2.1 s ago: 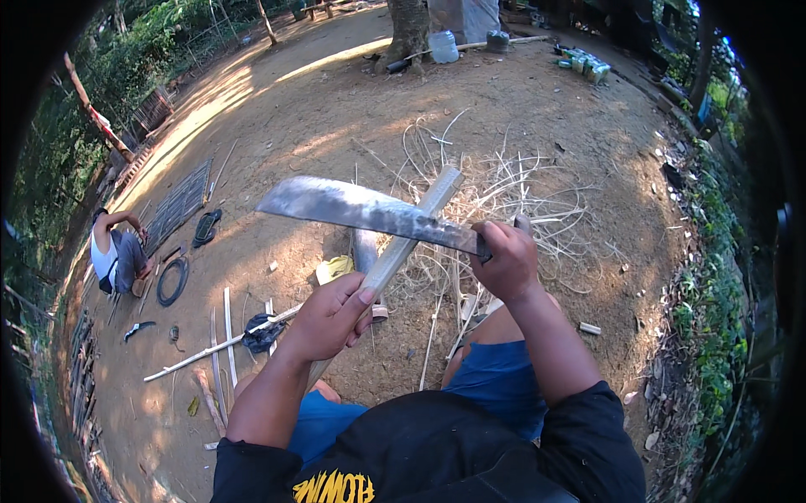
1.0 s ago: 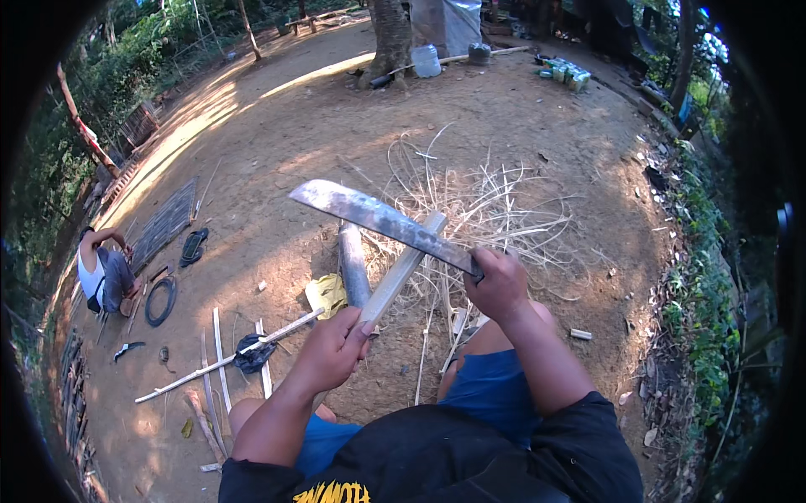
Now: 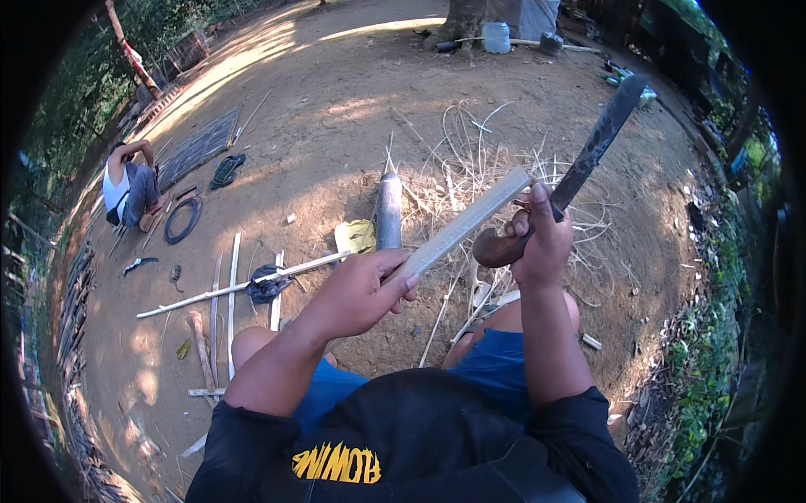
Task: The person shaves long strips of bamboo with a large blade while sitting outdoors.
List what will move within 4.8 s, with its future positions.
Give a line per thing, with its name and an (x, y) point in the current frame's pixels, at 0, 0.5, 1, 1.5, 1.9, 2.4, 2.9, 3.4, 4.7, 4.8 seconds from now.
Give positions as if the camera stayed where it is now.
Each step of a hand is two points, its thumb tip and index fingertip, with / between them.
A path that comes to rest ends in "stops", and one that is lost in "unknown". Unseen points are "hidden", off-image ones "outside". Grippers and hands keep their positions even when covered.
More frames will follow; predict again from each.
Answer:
machete with wooden handle: (579, 170) (575, 178) (570, 179) (564, 170) (541, 161) (578, 163) (346, 273) (395, 241) (344, 295) (344, 299)
dark-skinned bamboo strip: (416, 265) (406, 299) (402, 305) (358, 330) (320, 353) (357, 314) (363, 287) (380, 306) (360, 293) (359, 298)
left hand: (414, 279)/(417, 274) (406, 315)/(413, 285) (410, 327)/(412, 292) (349, 377)/(340, 308) (318, 391)/(311, 357) (351, 336)/(356, 329) (355, 306)/(359, 297) (369, 326)/(367, 311) (360, 321)/(354, 310) (363, 325)/(356, 314)
right hand: (533, 189)/(527, 182) (540, 198)/(539, 186) (540, 204)/(540, 190) (539, 185)/(536, 177) (523, 166)/(514, 165) (540, 173)/(538, 168) (427, 292)/(425, 285) (469, 269)/(471, 259) (425, 303)/(417, 288) (423, 303)/(416, 288)

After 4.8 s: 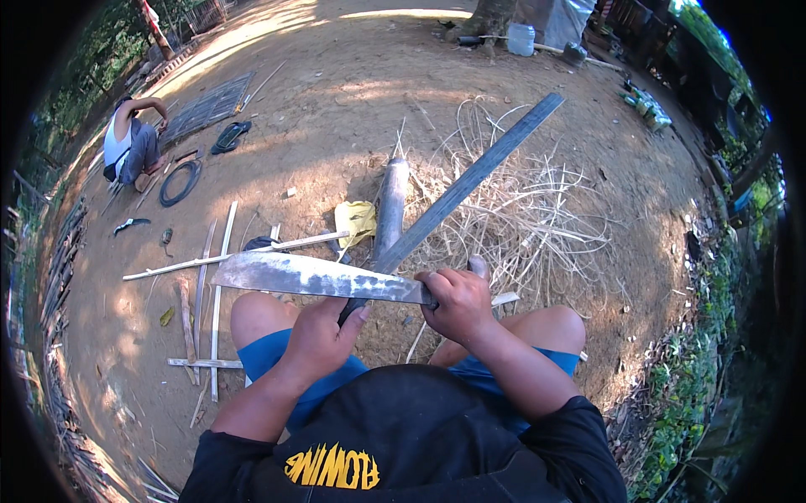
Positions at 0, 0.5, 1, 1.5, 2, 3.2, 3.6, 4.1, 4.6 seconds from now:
machete with wooden handle: (346, 282) (444, 187) (606, 139) (604, 193) (627, 186) (345, 178) (224, 311) (276, 231) (306, 235)
dark-skinned bamboo strip: (365, 283) (370, 295) (371, 330) (365, 310) (365, 318) (189, 423) (199, 464) outside outside
left hand: (366, 311)/(360, 299) (356, 330)/(352, 310) (355, 360)/(352, 340) (359, 349)/(350, 325) (352, 349)/(351, 331) (193, 434)/(176, 422) (205, 448)/(213, 439) outside outside
right hand: (428, 295)/(423, 279) (508, 244)/(512, 231) (585, 207)/(585, 206) (560, 237)/(558, 231) (587, 203)/(580, 201) (357, 232)/(358, 224) (282, 362)/(280, 347) (310, 280)/(310, 269) (332, 285)/(329, 274)

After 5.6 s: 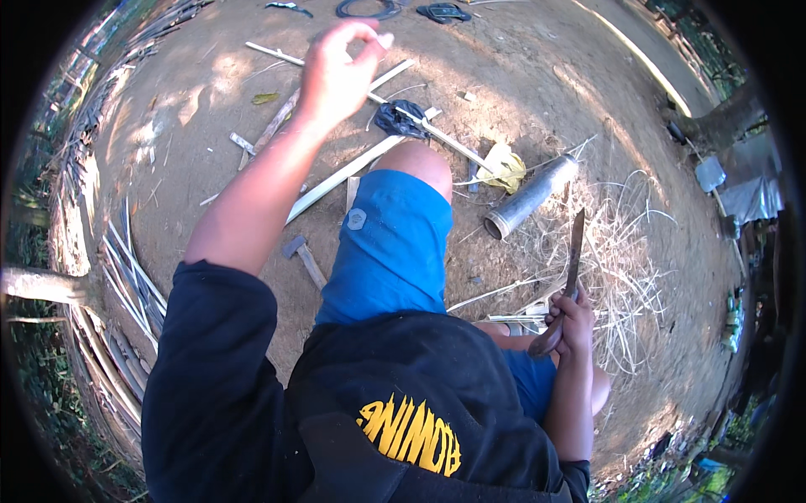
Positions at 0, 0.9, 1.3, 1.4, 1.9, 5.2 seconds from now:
machete with wooden handle: (572, 277) (574, 278) (580, 284) (583, 280) (547, 277) (576, 251)
left hand: (391, 52)/(383, 53) (517, 238)/(535, 199) (504, 339)/(515, 324) (500, 302)/(509, 288) (471, 119)/(467, 113) unknown
right hand: (558, 296)/(568, 276) (557, 292)/(571, 273) (562, 300)/(578, 283) (561, 299)/(577, 281) (532, 305)/(548, 286) (544, 280)/(582, 267)

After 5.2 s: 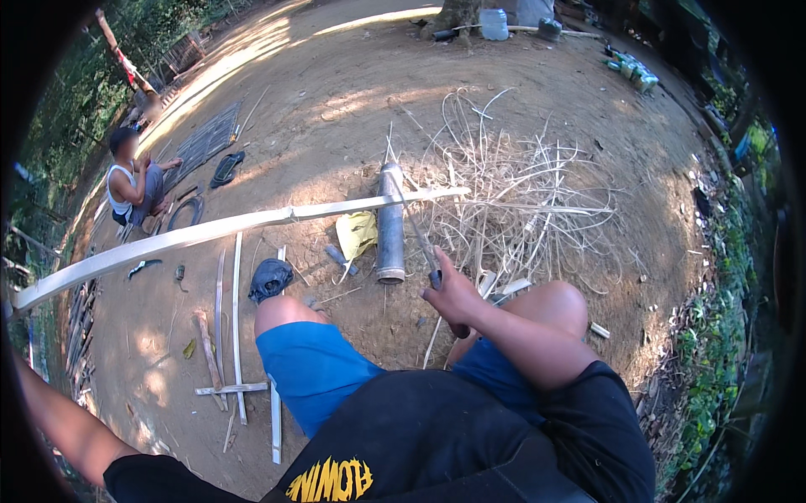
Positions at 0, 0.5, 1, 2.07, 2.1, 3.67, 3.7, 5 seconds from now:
machete with wooden handle: (422, 243) (492, 238) (411, 225) (447, 243) (446, 245) (438, 218) (439, 214) (467, 196)
long pale bamboo strip: hidden hidden (184, 261) (352, 285) (361, 279) (128, 237) (122, 240) (193, 177)
right hand: (425, 288)/(441, 243) (470, 259)/(475, 255) (410, 264)/(420, 251) (449, 283)/(453, 278) (450, 286)/(454, 282) (433, 262)/(440, 246) (434, 261)/(442, 244) (451, 240)/(463, 232)

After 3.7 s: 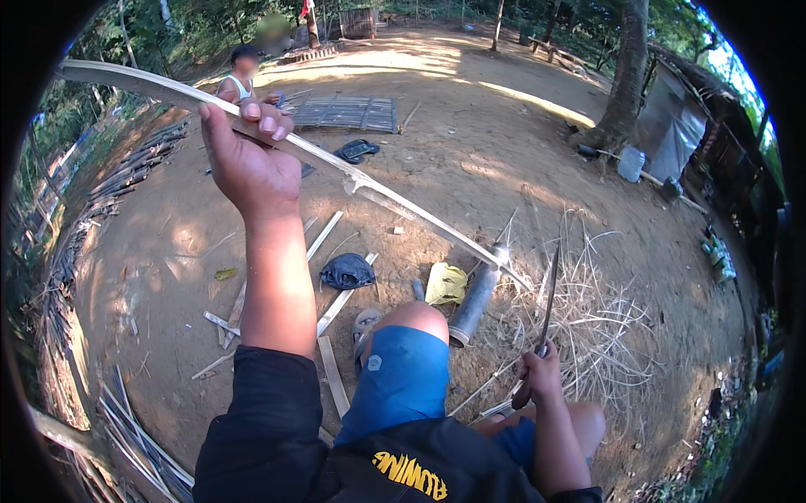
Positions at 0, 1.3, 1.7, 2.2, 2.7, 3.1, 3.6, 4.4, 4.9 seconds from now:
machete with wooden handle: (548, 317) (578, 316) (579, 315) (604, 302) (604, 315) (603, 317) (602, 326) (545, 343) (509, 371)
long pale bamboo strip: (315, 151) (452, 171) (451, 191) (466, 203) (422, 213) (376, 216) (497, 184) (517, 187) (449, 226)
left hand: (201, 109)/(231, 83) (413, 64)/(437, 77) (403, 102)/(431, 108) (438, 160)/(463, 168) (326, 135)/(357, 115) (198, 99)/(259, 83) (438, 19)/(467, 42) (477, 26)/(507, 45) (305, 178)/(341, 146)
right hand: (525, 350)/(534, 341) (551, 343)/(559, 341) (549, 346)/(562, 341) (572, 333)/(581, 332) (578, 331)/(583, 333) (577, 335)/(581, 334) (576, 342)/(581, 341) (531, 365)/(531, 367) (511, 389)/(519, 381)

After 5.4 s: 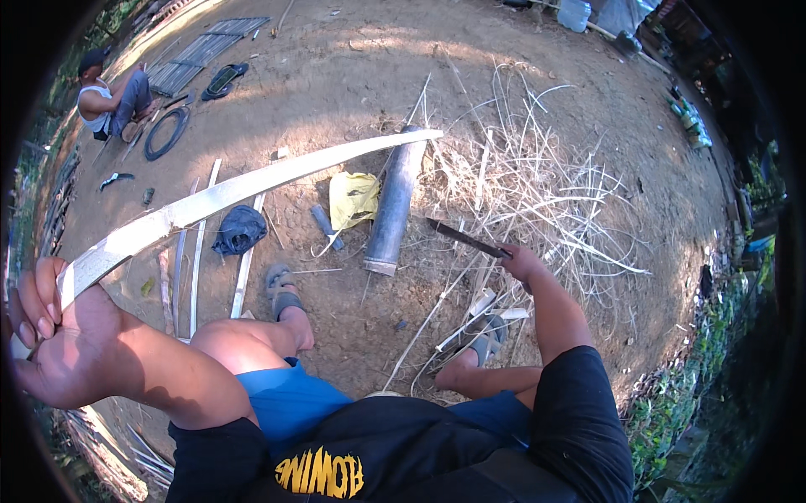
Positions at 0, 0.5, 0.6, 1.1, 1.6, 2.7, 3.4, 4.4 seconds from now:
machete with wooden handle: (479, 245) (546, 224) (545, 225) (524, 255) (443, 260) (310, 248) (304, 258) (306, 258)
long pale bamboo strip: (201, 204) (191, 221) (178, 235) (123, 323) (126, 396) (193, 417) (209, 428) (186, 411)
pile of bamboo shavings: (523, 195) (554, 192) (555, 192) (551, 225) stops
right hand: (504, 258)/(500, 242) (547, 239)/(553, 234) (542, 239)/(547, 236) (526, 269)/(521, 281) (413, 321)/(419, 316) (330, 346)/(341, 325) (335, 363)/(341, 344) (336, 351)/(343, 328)

